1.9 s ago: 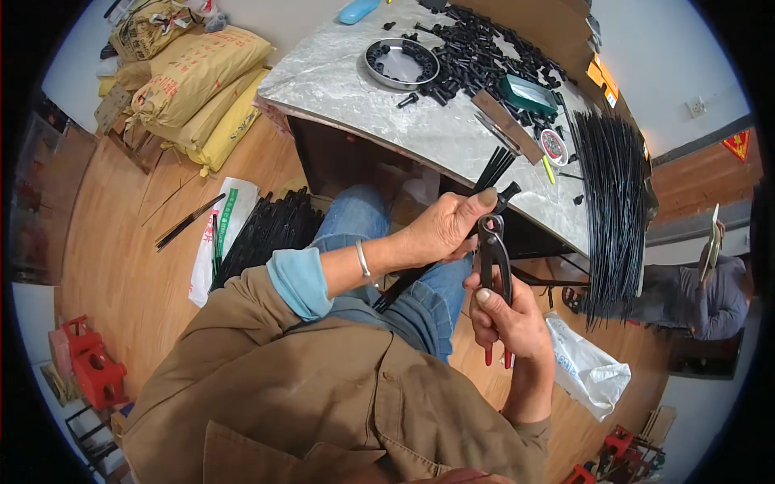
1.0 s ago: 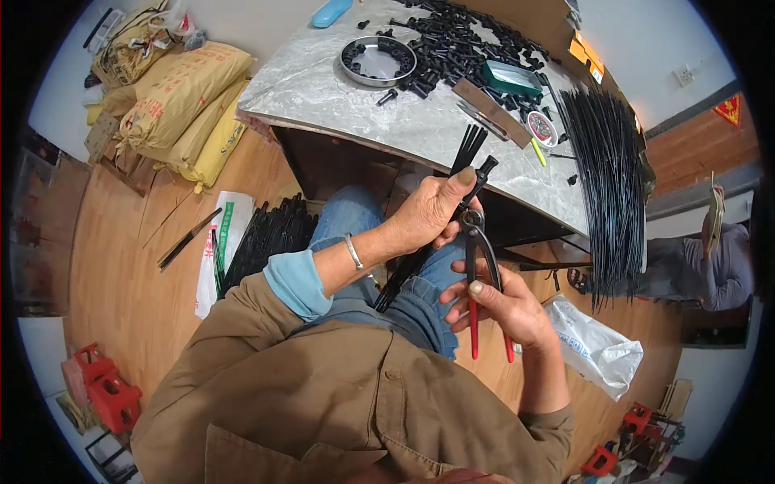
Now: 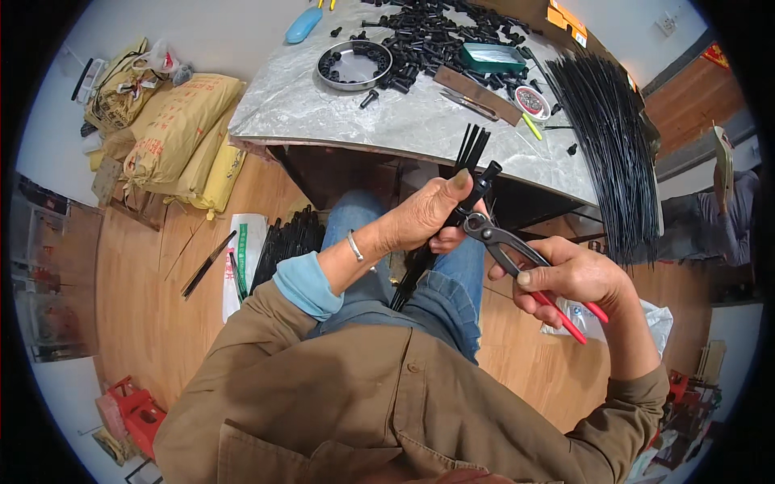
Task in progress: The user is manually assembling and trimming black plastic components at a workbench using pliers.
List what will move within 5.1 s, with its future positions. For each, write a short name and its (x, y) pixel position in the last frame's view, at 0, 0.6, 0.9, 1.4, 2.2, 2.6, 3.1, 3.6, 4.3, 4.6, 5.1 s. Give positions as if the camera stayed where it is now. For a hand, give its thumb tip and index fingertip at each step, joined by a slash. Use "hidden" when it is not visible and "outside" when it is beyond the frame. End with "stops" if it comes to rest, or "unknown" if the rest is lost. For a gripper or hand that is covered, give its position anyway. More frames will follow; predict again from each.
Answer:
red-handled pincer pliers: (530, 270) (502, 274) (501, 271) (500, 271) (557, 107) (532, 103) (547, 96) (556, 99) (467, 179) stops
black umbrella rib bundle with plastic hub: (441, 227) (438, 224) (438, 223) (436, 225) (432, 206) (431, 191) (431, 194) (420, 203) (406, 214) (409, 215) (413, 216)
left hand: (466, 170)/(481, 228) (461, 162)/(479, 218) (462, 161)/(479, 218) (461, 158)/(479, 220) (454, 144)/(471, 183) (451, 141)/(456, 181) (454, 145)/(459, 183) (442, 149)/(451, 182) (419, 154)/(438, 168) (423, 154)/(441, 166) (431, 156)/(445, 168)
right hand: (521, 282)/(499, 273) (490, 278)/(471, 265) (488, 273)/(469, 264) (485, 269)/(472, 273) (550, 117)/(556, 121) (528, 103)/(533, 102) (534, 93)/(545, 99) (539, 93)/(543, 105) (455, 158)/(443, 179) (445, 168)/(439, 185) (450, 166)/(444, 183)

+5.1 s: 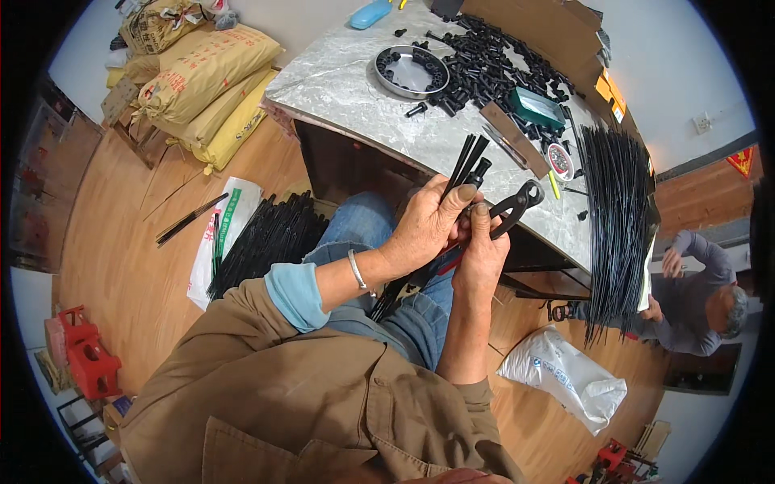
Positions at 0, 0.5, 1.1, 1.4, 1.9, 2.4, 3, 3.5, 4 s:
red-handled pincer pliers: (493, 224) (493, 225) (492, 224) (495, 227) (497, 224) (475, 293) (492, 305) (497, 301) (507, 301)
left hand: (470, 187)/(474, 201) (470, 186)/(476, 201) (469, 187)/(476, 203) (470, 187)/(478, 203) (463, 177)/(474, 213) (467, 183)/(470, 230) (474, 196)/(472, 242) (466, 185)/(465, 232) (469, 186)/(469, 229)
right hand: (481, 201)/(470, 216) (481, 202)/(470, 215) (482, 201)/(469, 209) (482, 203)/(469, 208) (481, 204)/(470, 201) (464, 286)/(456, 280) (485, 293)/(464, 293) (471, 285)/(474, 294) (481, 287)/(481, 291)

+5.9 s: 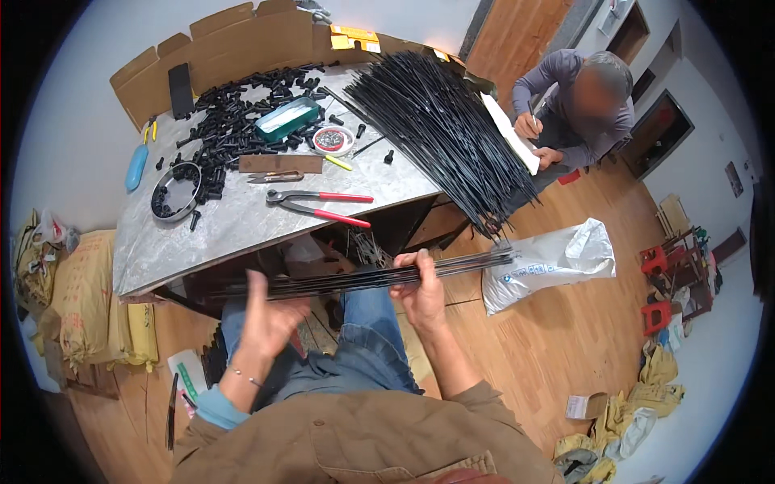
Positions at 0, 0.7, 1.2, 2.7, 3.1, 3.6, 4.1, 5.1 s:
black umbrella rib bundle with plastic hub: (369, 280) (303, 296) (292, 313) (260, 286) (264, 298) (274, 299) (277, 298) (283, 313)
left hand: (255, 269)/(293, 280) (297, 263)/(299, 259) (290, 268)/(294, 282) (233, 214)/(244, 211) (236, 236)/(255, 231) (249, 237)/(263, 230) (264, 244)/(270, 228) (262, 265)/(291, 254)
right hand: (426, 253)/(404, 261) (306, 290)/(312, 279) (297, 276)/(303, 281) (261, 263)/(266, 264) (260, 270)/(265, 273) (266, 269)/(271, 272) (275, 261)/(276, 267) (280, 286)/(290, 293)

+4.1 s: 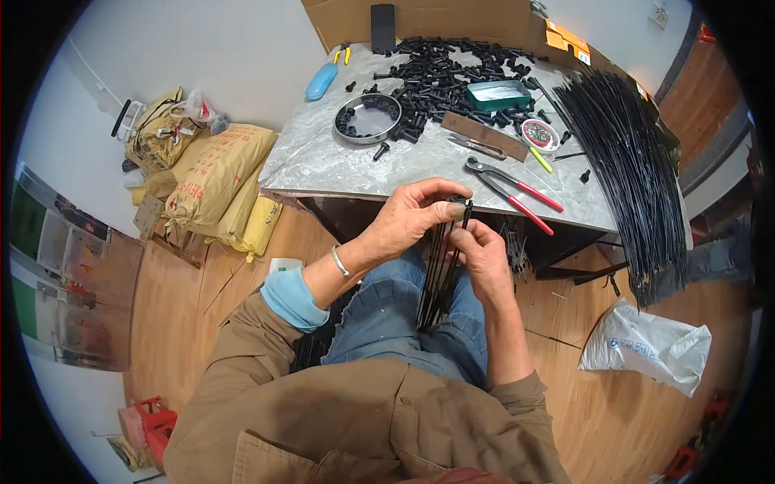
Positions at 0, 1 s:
black umbrella rib bundle with plastic hub: (443, 264) (446, 281)
left hand: (461, 209)/(470, 196) (461, 229)/(485, 231)
right hand: (455, 228)/(451, 233) (453, 254)/(455, 264)

